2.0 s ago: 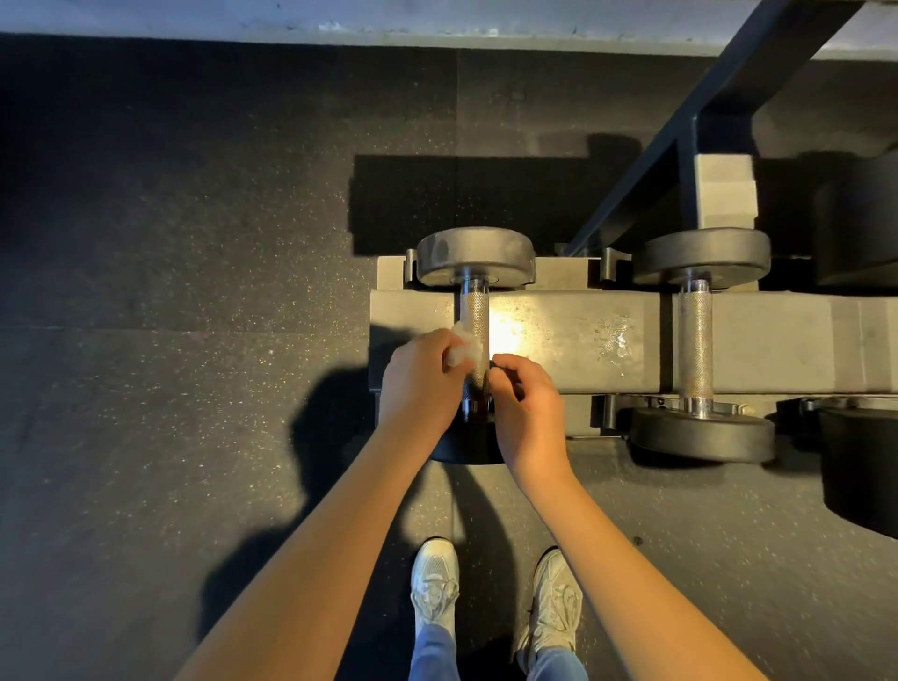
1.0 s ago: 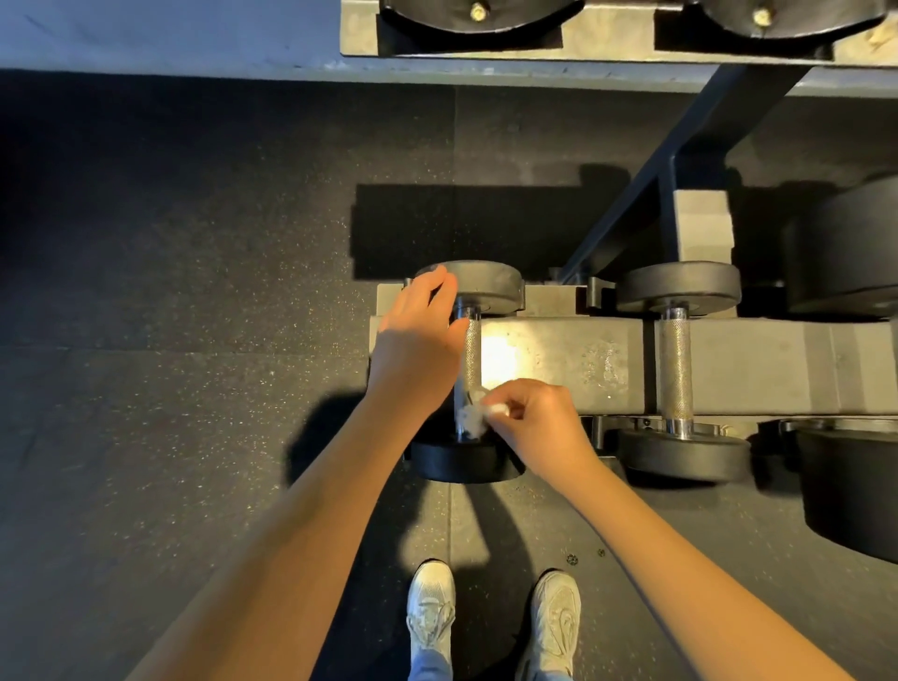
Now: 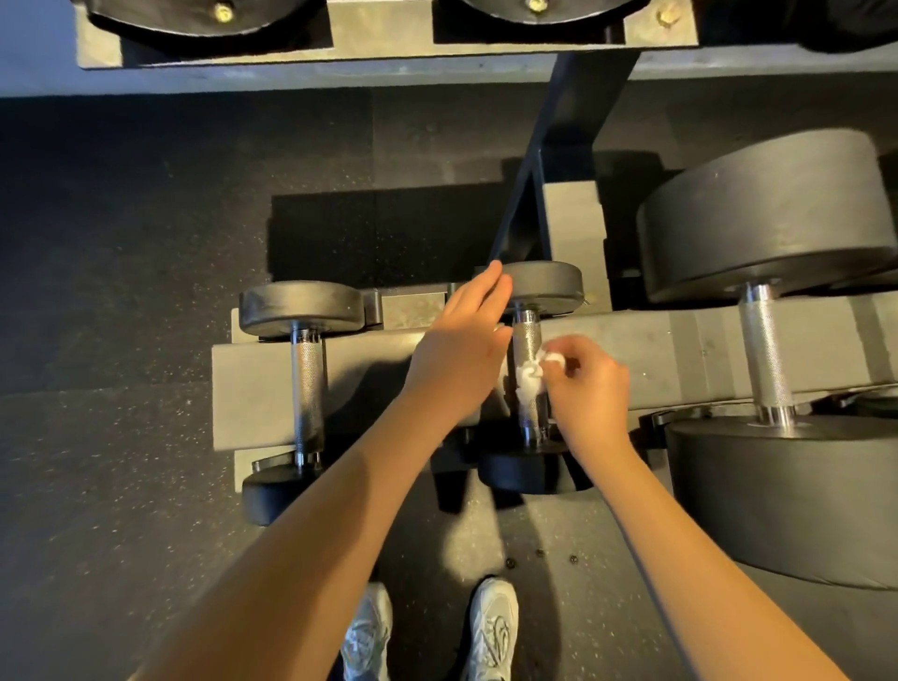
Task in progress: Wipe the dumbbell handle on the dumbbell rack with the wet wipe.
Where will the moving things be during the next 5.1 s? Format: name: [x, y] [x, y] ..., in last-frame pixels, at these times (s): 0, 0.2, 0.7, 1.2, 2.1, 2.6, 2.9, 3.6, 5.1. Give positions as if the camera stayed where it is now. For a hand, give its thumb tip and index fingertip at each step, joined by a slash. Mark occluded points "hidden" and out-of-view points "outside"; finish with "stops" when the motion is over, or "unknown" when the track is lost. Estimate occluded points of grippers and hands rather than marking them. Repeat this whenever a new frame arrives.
white wet wipe: [533, 374] [533, 357] [531, 368] [536, 355] [545, 375] [556, 386] [525, 356] [515, 337] [525, 391]
left hand: [501, 317]/[505, 259] [500, 322]/[502, 261] [490, 317]/[494, 263] [493, 317]/[498, 264] [494, 315]/[498, 261] [548, 378]/[551, 365] [526, 352]/[525, 347] [516, 339]/[525, 352] [533, 380]/[525, 383]
right hand: [556, 356]/[543, 349] [554, 347]/[539, 342] [531, 362]/[536, 353] [525, 356]/[532, 335] [539, 380]/[541, 370] [558, 389]/[561, 377] [559, 388]/[554, 359] [552, 390]/[549, 372] [563, 390]/[552, 376]

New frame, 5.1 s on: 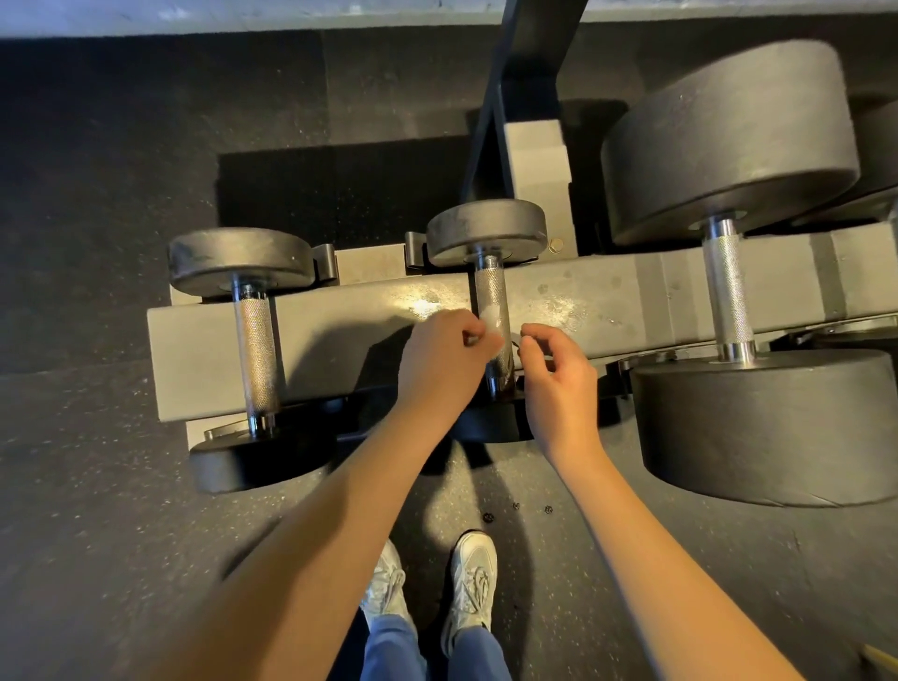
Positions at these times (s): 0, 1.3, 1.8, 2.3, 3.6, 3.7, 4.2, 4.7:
white wet wipe: [490, 341] [502, 290] [503, 300] [505, 370] [730, 275] [740, 295] [730, 244] [746, 333]
left hand: [497, 329]/[490, 333] [467, 243]/[470, 202] [466, 250]/[473, 210] [472, 260]/[471, 230] [717, 209]/[732, 146] stops
right hand: [528, 337]/[517, 324] [507, 289]/[504, 276] [507, 301]/[506, 289] [497, 369]/[505, 373] [743, 266]/[731, 261] [744, 294]/[748, 304] [748, 244]/[737, 233] [746, 333]/[762, 327]

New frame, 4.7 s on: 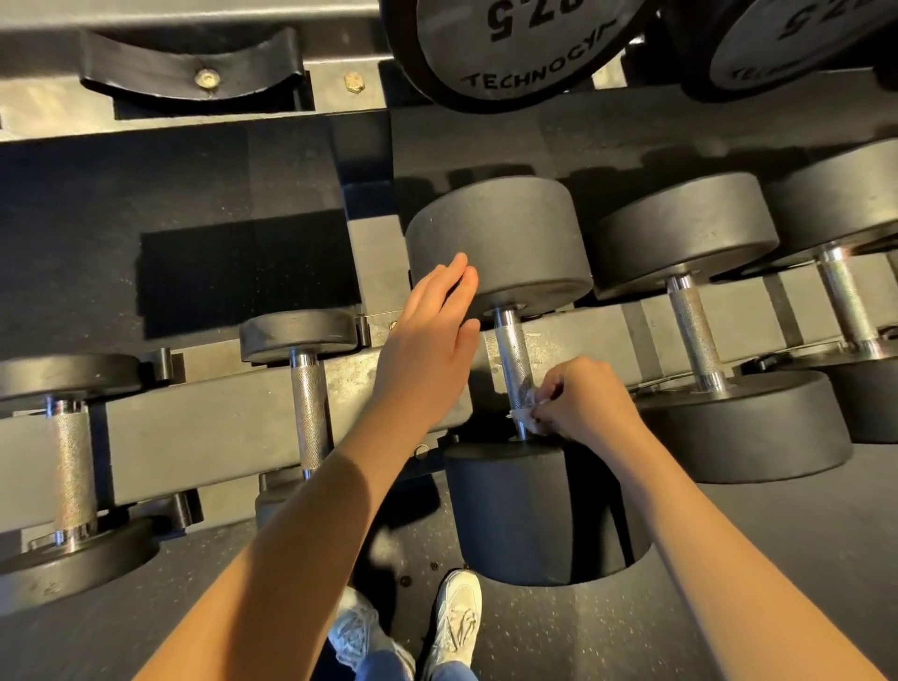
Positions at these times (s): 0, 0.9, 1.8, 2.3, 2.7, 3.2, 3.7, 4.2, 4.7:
white wet wipe: [528, 413] [525, 396] [516, 336] [507, 349] [510, 373] [506, 339] [532, 389] [528, 339] [520, 327]
left hand: [463, 313]/[467, 259] [470, 339]/[486, 313] [513, 324]/[508, 334] [501, 337]/[505, 354] [507, 356]/[506, 374] [496, 332]/[505, 346] [528, 368]/[531, 387] [493, 289]/[498, 252] [488, 292]/[497, 249]
right hand: [535, 410]/[533, 409] [535, 389]/[532, 392] [582, 383]/[582, 359] [585, 384]/[574, 374] [583, 383]/[570, 376] [585, 385]/[564, 386] [551, 380]/[547, 364] [544, 340]/[536, 349] [524, 324]/[521, 320]

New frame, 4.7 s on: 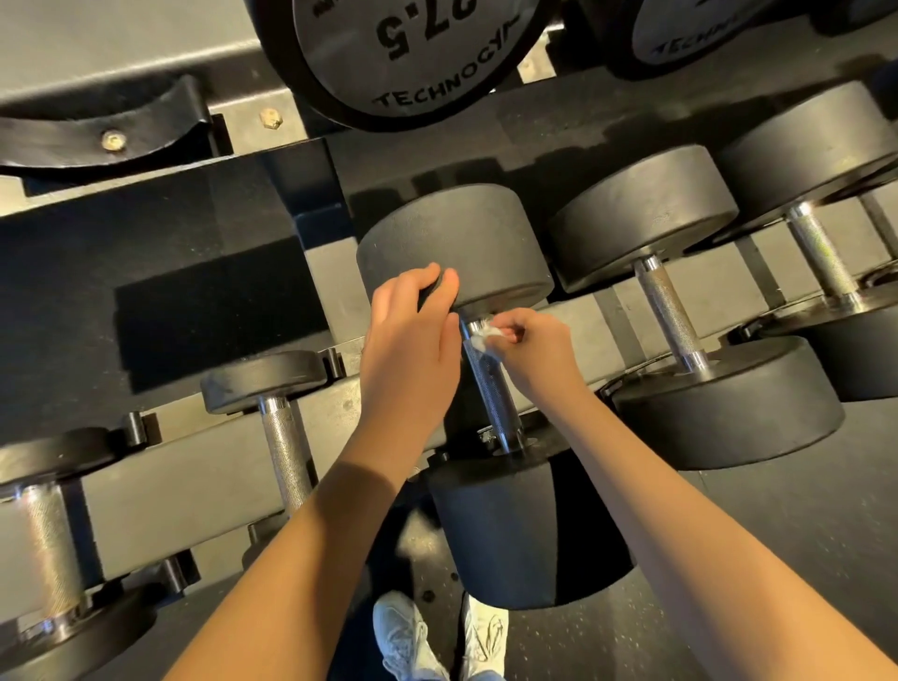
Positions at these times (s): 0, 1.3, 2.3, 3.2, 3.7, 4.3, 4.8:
white wet wipe: [487, 337] [535, 328] outside outside outside outside outside
left hand: [440, 312]/[444, 265] [394, 241]/[396, 214] outside outside outside outside outside
right hand: [490, 333]/[487, 329] [533, 336]/[534, 311] outside outside outside outside outside

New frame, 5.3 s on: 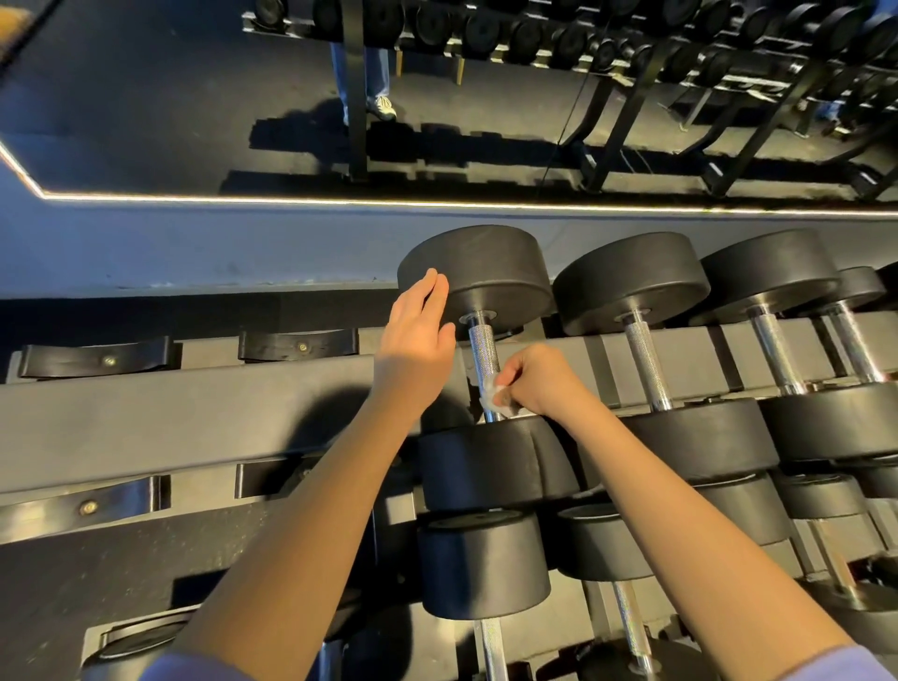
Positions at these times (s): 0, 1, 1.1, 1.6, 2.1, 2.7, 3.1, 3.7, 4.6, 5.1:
white wet wipe: [498, 397] [473, 356] [483, 376] [482, 380] [483, 407] [515, 356] [496, 355] [496, 354] [608, 349] [651, 347]
left hand: [445, 314]/[438, 268] [474, 345]/[475, 351] [486, 368]/[482, 371] [486, 374]/[482, 382] [478, 403]/[478, 413] [511, 322]/[506, 343] [477, 289]/[476, 255] [476, 289]/[476, 253] [567, 312]/[568, 287] [621, 321]/[619, 276]
right hand: [499, 401]/[498, 393] [534, 361]/[524, 361] [535, 361]/[524, 364] [539, 363]/[525, 377] [542, 365]/[527, 382] [516, 362]/[515, 349] [497, 358]/[495, 353] [497, 365]/[493, 353] [616, 356]/[614, 345] [665, 351]/[653, 343]

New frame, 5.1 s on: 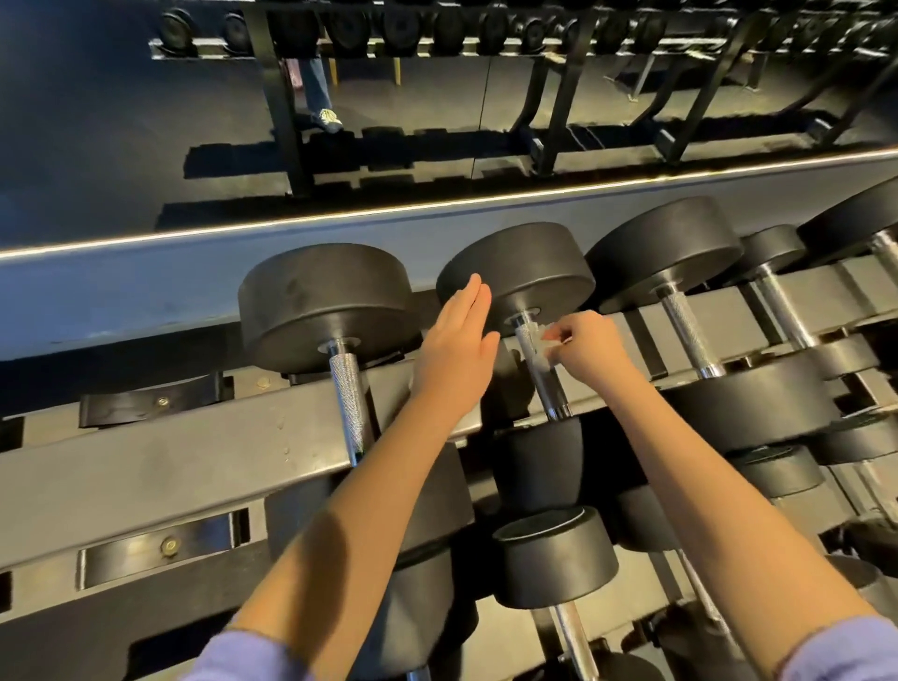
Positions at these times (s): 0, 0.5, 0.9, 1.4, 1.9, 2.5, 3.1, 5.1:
white wet wipe: [544, 348] [548, 372] [538, 335] [546, 353] [559, 393] [541, 358] [536, 386] [543, 341]
left hand: [490, 329]/[483, 279] [491, 325]/[484, 274] [491, 325]/[484, 273] [491, 324]/[482, 274] [490, 327]/[483, 280] [539, 348]/[541, 340] [537, 376]/[531, 371] [510, 307]/[510, 264]
right hand: [559, 351]/[548, 344] [555, 371]/[549, 368] [543, 337]/[541, 328] [549, 363]/[549, 361] [557, 385]/[556, 384] [574, 359]/[557, 347] [595, 350]/[581, 354] [544, 339]/[544, 340]

